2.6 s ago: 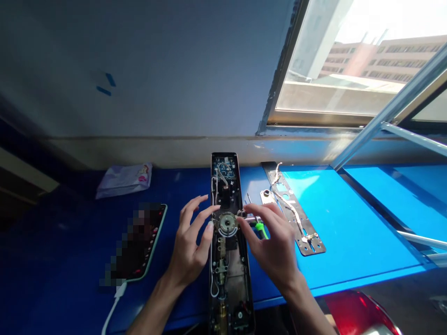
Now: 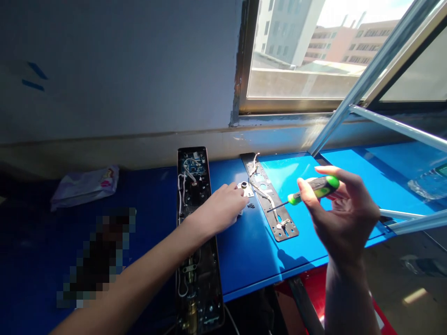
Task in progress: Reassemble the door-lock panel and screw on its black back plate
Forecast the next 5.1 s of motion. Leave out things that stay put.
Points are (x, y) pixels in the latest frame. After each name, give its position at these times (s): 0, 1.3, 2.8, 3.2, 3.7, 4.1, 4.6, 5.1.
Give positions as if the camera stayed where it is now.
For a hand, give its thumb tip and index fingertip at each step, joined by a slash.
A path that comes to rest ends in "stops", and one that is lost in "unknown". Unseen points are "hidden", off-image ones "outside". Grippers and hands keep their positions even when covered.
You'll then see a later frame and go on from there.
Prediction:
green and black screwdriver: (302, 196) (278, 194) (277, 193) (276, 194) (276, 196) (270, 196) (280, 192) (279, 193)
left hand: (238, 209)/(242, 211) (244, 210)/(248, 213) (241, 209)/(245, 211) (241, 209)/(244, 212) (240, 209)/(244, 212) (242, 210)/(246, 215) (242, 209)/(244, 212) (249, 210)/(247, 211)
right hand: (298, 185)/(315, 171) (276, 185)/(281, 177) (274, 186)/(281, 176) (272, 187)/(281, 178) (271, 188)/(280, 179) (266, 189)/(273, 182) (276, 186)/(288, 176) (277, 186)/(289, 176)

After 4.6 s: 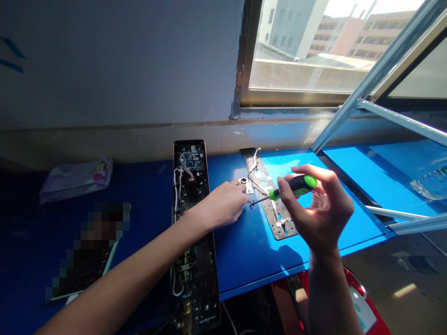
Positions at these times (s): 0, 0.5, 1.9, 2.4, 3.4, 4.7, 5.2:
green and black screwdriver: (284, 191) (283, 192) (213, 212) (181, 216) (157, 254) (196, 207) (154, 229)
small black screw: (251, 205) (248, 207) (191, 231) (174, 233) (150, 260) (165, 251) hidden
left hand: (241, 206)/(243, 209) (248, 207)/(246, 209) (206, 228)/(205, 229) (197, 227)/(199, 230) (187, 246)/(180, 249) (185, 244)/(183, 250) (180, 252)/(171, 236)
right hand: (279, 184)/(293, 173) (280, 184)/(295, 173) (218, 198)/(219, 174) (194, 193)/(178, 163) unknown

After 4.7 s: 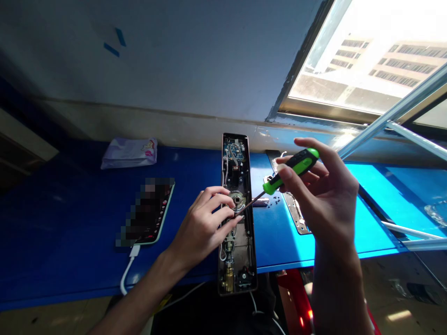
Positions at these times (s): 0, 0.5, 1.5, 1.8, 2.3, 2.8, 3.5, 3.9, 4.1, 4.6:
green and black screwdriver: (277, 181) (268, 186) (241, 220) (238, 223) (242, 228) (246, 226) (244, 235) (251, 226) (245, 226) (242, 227)
left hand: (238, 216)/(235, 220) (232, 222)/(227, 207) (222, 228)/(227, 214) (223, 228)/(227, 211) (223, 228)/(226, 210) (226, 229)/(228, 209) stops
right hand: (277, 174)/(294, 144) (264, 197)/(296, 155) (236, 226)/(235, 200) (255, 230)/(242, 210) (245, 228)/(250, 214) (260, 218)/(254, 195) (250, 222)/(248, 207) (240, 223)/(243, 200) (262, 219)/(238, 186) (248, 224)/(228, 198)

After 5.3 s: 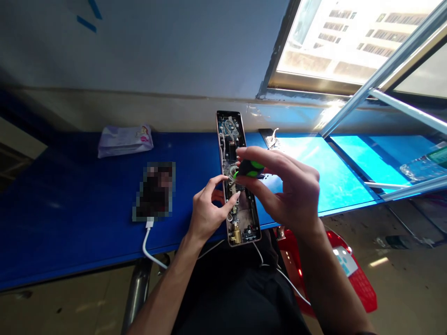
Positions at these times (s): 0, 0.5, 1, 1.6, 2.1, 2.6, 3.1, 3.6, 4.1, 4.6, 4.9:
green and black screwdriver: (244, 170) (249, 172) (318, 145) (309, 153) (303, 154) (307, 154) (320, 150) (326, 152) (311, 153) (297, 153) (290, 156)
small black screw: hidden hidden hidden hidden hidden hidden (278, 164) (272, 165) (260, 170) (248, 172) (244, 177)
left hand: (236, 194)/(228, 179) (237, 194)/(228, 179) (248, 170)/(250, 160) (262, 166)/(259, 172) (262, 175)/(264, 177) (263, 175)/(264, 174) (272, 174)/(271, 172) (269, 169)/(267, 172) (260, 173)/(261, 173) (247, 176)/(251, 172) (243, 182)/(247, 175)
right hand: (244, 178)/(235, 156) (246, 182)/(239, 160) (314, 145)/(363, 120) (306, 152)/(329, 135) (300, 157)/(319, 139) (302, 156)/(326, 139) (321, 145)/(347, 135) (341, 139)/(360, 138) (327, 137)/(343, 134) (311, 135)/(327, 133) (302, 136)/(314, 138)

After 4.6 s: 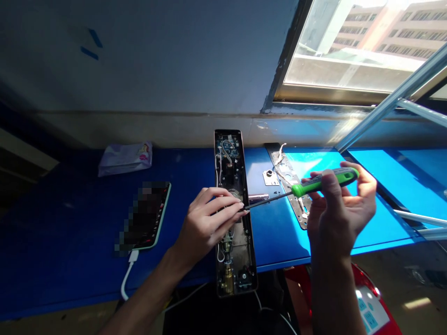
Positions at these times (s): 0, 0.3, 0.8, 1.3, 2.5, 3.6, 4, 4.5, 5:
green and black screwdriver: (305, 188) (296, 189) (291, 193) (295, 194) (282, 208) (274, 215) (275, 213) (271, 218) (269, 218)
small black screw: (243, 209) (238, 215) (235, 216) (240, 219) hidden hidden hidden hidden hidden
left hand: (243, 213)/(247, 208) (236, 221)/(241, 214) (232, 219)/(238, 214) (240, 220)/(241, 221) (252, 230)/(252, 209) (225, 216)/(225, 193) stops
right hand: (323, 171)/(345, 165) (310, 170)/(328, 168) (302, 176)/(323, 175) (300, 191)/(332, 167) (273, 220)/(307, 187) (301, 215)/(299, 184) (306, 209)/(302, 178) (289, 214)/(295, 192) (276, 210)/(289, 197)

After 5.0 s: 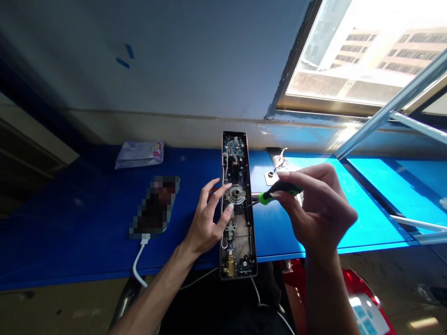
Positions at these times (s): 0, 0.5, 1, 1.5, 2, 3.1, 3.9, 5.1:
green and black screwdriver: (270, 195) (269, 193) (265, 196) (265, 201) (311, 181) (311, 185) (299, 188) (249, 189)
left hand: (228, 206)/(230, 186) (228, 206)/(230, 186) (228, 207)/(230, 187) (230, 207)/(231, 188) (246, 203)/(252, 191) (251, 205)/(251, 190) (242, 208)/(244, 207) (231, 216)/(232, 202)
right hand: (275, 192)/(285, 175) (284, 190)/(283, 163) (271, 200)/(270, 172) (263, 210)/(263, 189) (308, 183)/(336, 164) (320, 181)/(369, 156) (312, 182)/(345, 164) (250, 203)/(260, 168)

